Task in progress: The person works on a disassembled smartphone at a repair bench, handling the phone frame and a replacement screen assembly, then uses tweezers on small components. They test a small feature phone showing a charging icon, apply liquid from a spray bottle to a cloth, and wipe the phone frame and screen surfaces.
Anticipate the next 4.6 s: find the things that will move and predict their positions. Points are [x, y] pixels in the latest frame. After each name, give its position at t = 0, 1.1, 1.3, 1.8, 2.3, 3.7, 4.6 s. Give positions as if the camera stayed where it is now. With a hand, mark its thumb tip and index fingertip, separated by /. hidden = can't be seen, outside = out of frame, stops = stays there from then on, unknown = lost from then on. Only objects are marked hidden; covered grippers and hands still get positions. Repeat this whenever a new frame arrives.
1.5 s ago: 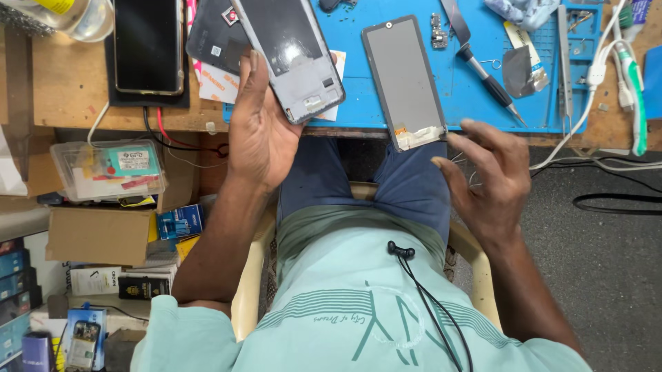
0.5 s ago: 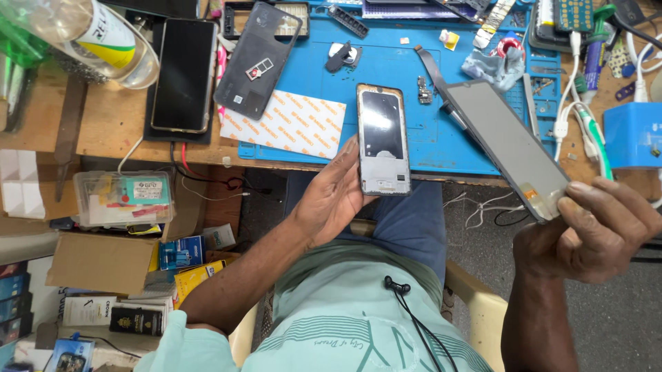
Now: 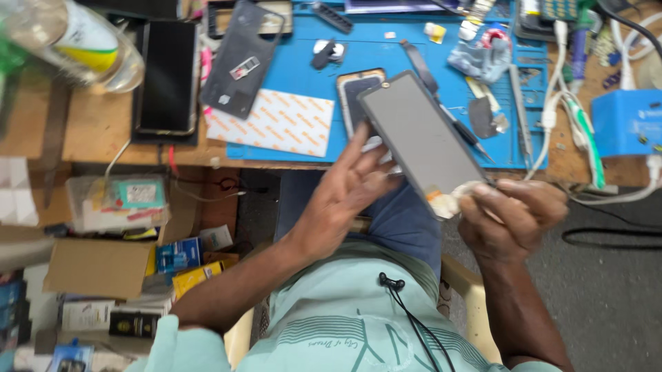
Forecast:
phone frame: [361, 103] [373, 121] stops
grey screen assembly: [422, 145] outside outside outside outside outside outside
left hand: [381, 174]/[369, 117] outside outside outside outside outside outside
right hand: [457, 198]/[463, 204] outside outside outside outside outside outside

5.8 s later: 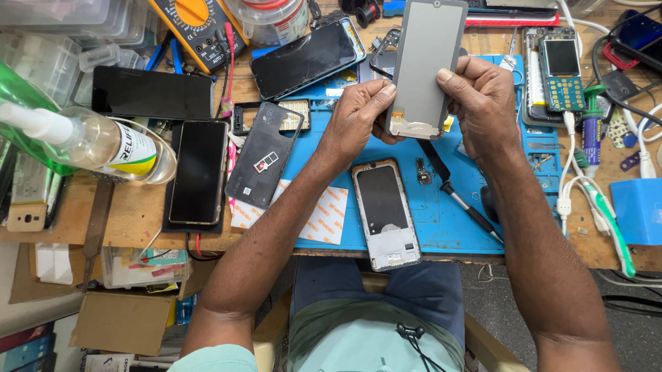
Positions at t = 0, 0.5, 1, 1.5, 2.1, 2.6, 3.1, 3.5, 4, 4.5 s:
grey screen assembly: [426, 68] [426, 69] [427, 70] [426, 70] [426, 74] [412, 68] [392, 52] [395, 60] [395, 64] [398, 66]
left hand: [390, 85]/[406, 104] [389, 85]/[406, 104] [390, 84]/[407, 105] [391, 84]/[407, 105] [391, 85]/[407, 105] [393, 85]/[403, 88] [396, 80]/[393, 79] [398, 83]/[394, 83] stops
right hand: [442, 76]/[441, 86] [442, 77]/[442, 87] [443, 76]/[440, 86] [444, 75]/[439, 84] [446, 73]/[445, 88] [450, 78]/[453, 50] [404, 113]/[407, 108] [405, 117]/[407, 110] stops

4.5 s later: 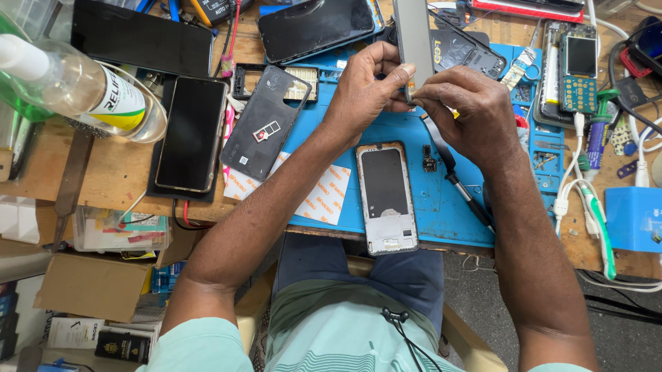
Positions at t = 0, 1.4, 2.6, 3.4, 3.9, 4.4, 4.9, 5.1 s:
grey screen assembly: [414, 43] [416, 46] [411, 45] [389, 16] [385, 30] [372, 35] [375, 58] [374, 59]
left hand: [411, 66]/[409, 63] [411, 68]/[408, 63] [408, 63]/[409, 61] [397, 58]/[396, 46] [404, 62]/[412, 63] [406, 66]/[410, 64] [414, 85]/[408, 87] [412, 85]/[407, 86]
right hand: [415, 100]/[420, 96] [416, 98]/[418, 94] [417, 99]/[418, 94] [474, 50]/[474, 31] [448, 68]/[444, 46] [431, 72]/[432, 63] [428, 72]/[431, 68] [426, 73]/[430, 68]

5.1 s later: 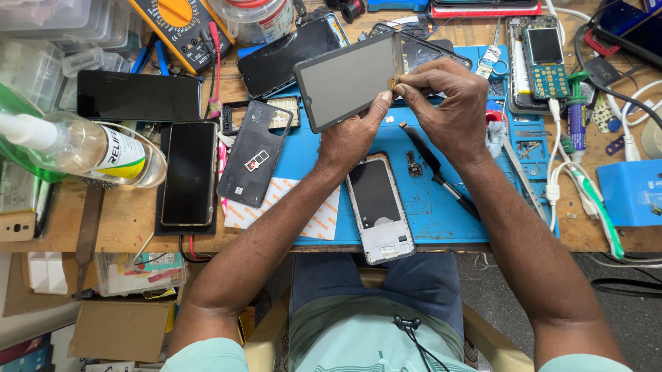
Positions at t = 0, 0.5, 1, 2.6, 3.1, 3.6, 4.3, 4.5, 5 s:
phone frame: [380, 209] [380, 209] [380, 209] [380, 209] [380, 209] [380, 209] [380, 209] [380, 209] [366, 217]
grey screen assembly: [350, 81] [354, 85] [364, 94] [446, 96] [438, 353] hidden hidden hidden hidden
left hand: [389, 99]/[385, 99] [391, 105]/[387, 104] [394, 112]/[392, 100] [398, 95]/[403, 86] unknown
right hand: [399, 86]/[402, 81] [402, 84]/[404, 82] [408, 81]/[410, 85] [498, 128]/[488, 114] [474, 349]/[456, 330] [374, 219]/[371, 201] [363, 278]/[394, 227] [377, 254]/[394, 202] [404, 250]/[363, 204]

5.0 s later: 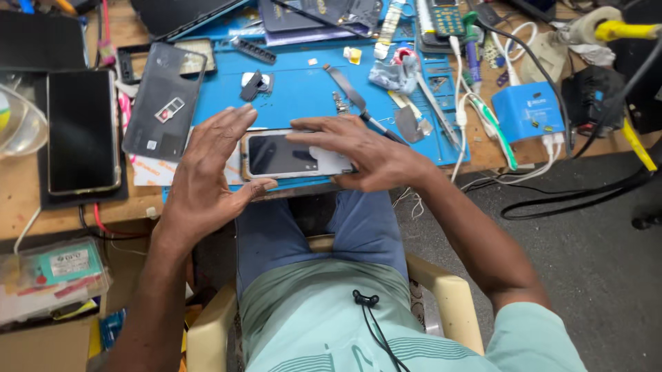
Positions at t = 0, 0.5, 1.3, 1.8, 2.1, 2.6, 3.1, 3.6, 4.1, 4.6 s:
phone frame: [298, 154] [304, 151] [304, 148] [307, 149] [309, 154] [313, 163] stops
metal tweezers: [439, 112] [431, 96] [465, 180] [468, 181] [426, 195] [417, 204] [410, 205] [396, 202] [395, 189] [401, 202]
left hand: [272, 185]/[252, 113] [278, 185]/[257, 119] [335, 211]/[335, 171] [306, 184]/[309, 133] [302, 186]/[306, 143] [311, 201]/[302, 157] stops
right hand: [341, 183]/[292, 136] [439, 132]/[443, 100] [415, 193]/[438, 183] [426, 173]/[439, 169] [397, 179]/[400, 169] [386, 185]/[387, 173] [378, 182]/[380, 170] [369, 178]/[370, 166] [365, 164]/[366, 152] [371, 173]/[371, 161]

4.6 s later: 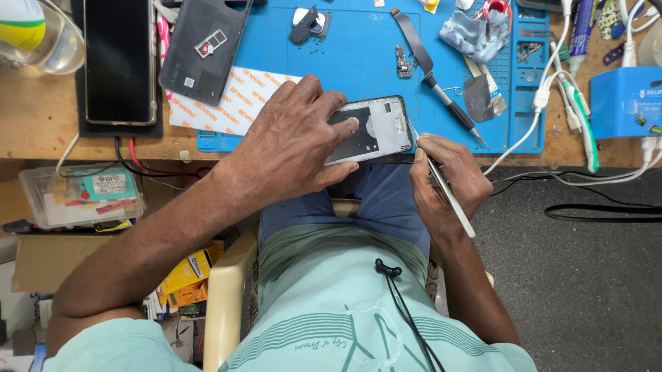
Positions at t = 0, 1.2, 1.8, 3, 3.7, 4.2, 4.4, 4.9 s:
phone frame: [359, 131] [354, 115] [350, 124] stops
metal tweezers: [445, 186] hidden [513, 88] stops
light blue cloth: [474, 34] [466, 32] [402, 114] [398, 86] [402, 86] [411, 106] [399, 82] [412, 104]
left hand: [350, 169]/[346, 124] [338, 147]/[346, 100] [348, 164]/[351, 116] stops
right hand: [418, 148]/[421, 135] [476, 51]/[493, 35] [409, 131]/[414, 122] [399, 96]/[409, 99] [401, 100]/[412, 100] [406, 100]/[417, 104] [400, 90]/[412, 88] [404, 100]/[412, 94]

